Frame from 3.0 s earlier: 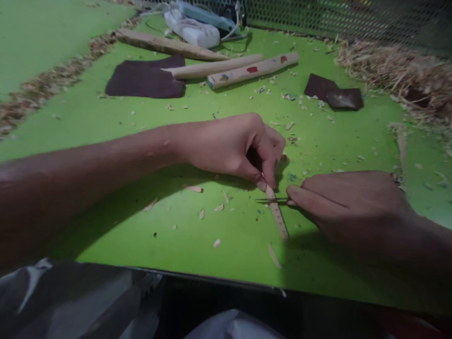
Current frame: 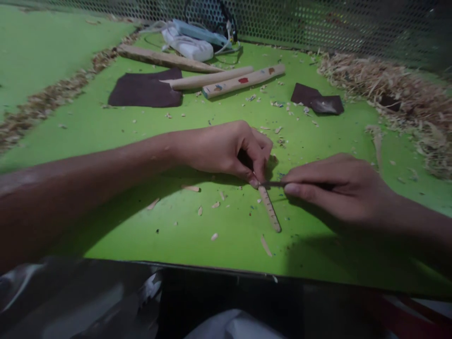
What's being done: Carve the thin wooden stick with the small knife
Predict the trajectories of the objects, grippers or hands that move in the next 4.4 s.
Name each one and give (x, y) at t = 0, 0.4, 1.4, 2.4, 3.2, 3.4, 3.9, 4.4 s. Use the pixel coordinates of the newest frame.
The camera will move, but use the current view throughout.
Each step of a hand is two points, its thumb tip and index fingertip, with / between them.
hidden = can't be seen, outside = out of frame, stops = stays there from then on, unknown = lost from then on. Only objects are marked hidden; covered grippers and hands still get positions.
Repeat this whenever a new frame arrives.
small carving knife: (278, 184) (272, 189) (267, 192) (265, 189) (271, 188) (271, 190) (267, 189) (275, 180)
right hand: (284, 180)/(284, 195) (282, 188)/(286, 201) (299, 191)/(291, 207) (270, 189)/(282, 209) (286, 183)/(282, 191) (294, 187)/(292, 199) (300, 187)/(288, 202) (284, 176)/(274, 188)

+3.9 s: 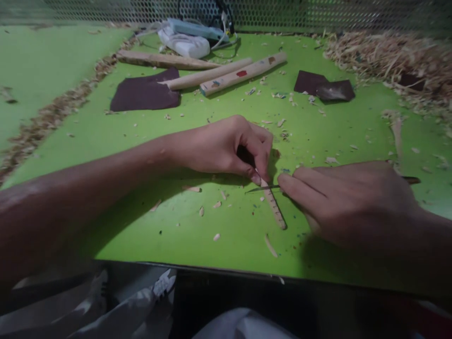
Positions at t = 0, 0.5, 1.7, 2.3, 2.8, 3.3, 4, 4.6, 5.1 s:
small carving knife: (271, 186) (279, 177) (292, 178) (280, 187) (277, 188) (284, 177) (281, 187) stops
right hand: (306, 184)/(295, 199) (288, 172)/(278, 185) (307, 175)/(308, 186) (304, 180)/(292, 187) (307, 184)/(294, 194) (291, 169)/(284, 182) (304, 180)/(299, 193) (302, 180)/(295, 195) (300, 187)/(309, 206)

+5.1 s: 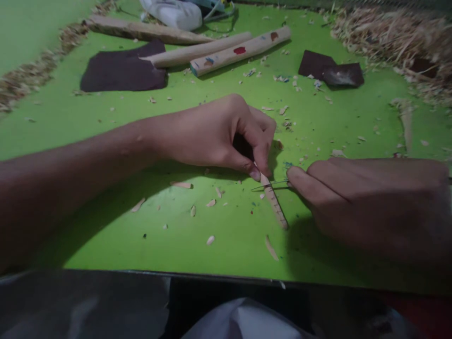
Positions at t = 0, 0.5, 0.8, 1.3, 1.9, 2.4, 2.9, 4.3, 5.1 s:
small carving knife: (279, 183) (285, 175) (275, 181) (274, 183) (278, 182) (273, 184) (278, 183) (272, 182) (282, 167)
right hand: (305, 182)/(313, 203) (291, 161)/(282, 176) (289, 176)/(284, 187) (302, 180)/(294, 192) (302, 180)/(293, 190) (304, 180)/(297, 196) (293, 181)/(292, 191) (315, 175)/(309, 195) (289, 168)/(281, 177)

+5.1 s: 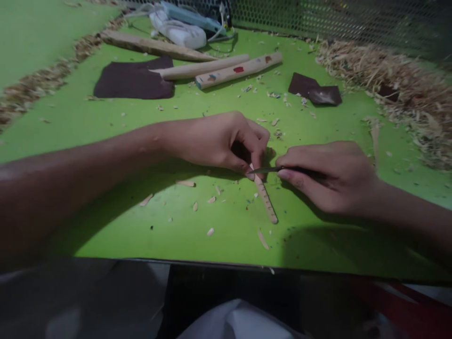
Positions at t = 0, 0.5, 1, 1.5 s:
small carving knife: (273, 169) (267, 184) (269, 187) (358, 75)
thin notched wooden stick: (265, 196) (264, 198) (265, 197) (275, 185)
left hand: (260, 180)/(260, 183) (260, 183)/(262, 181) (261, 183)/(264, 181) (260, 171)/(268, 175)
right hand: (278, 170)/(272, 178) (281, 181)/(281, 191) (280, 182)/(275, 192) (329, 75)/(332, 85)

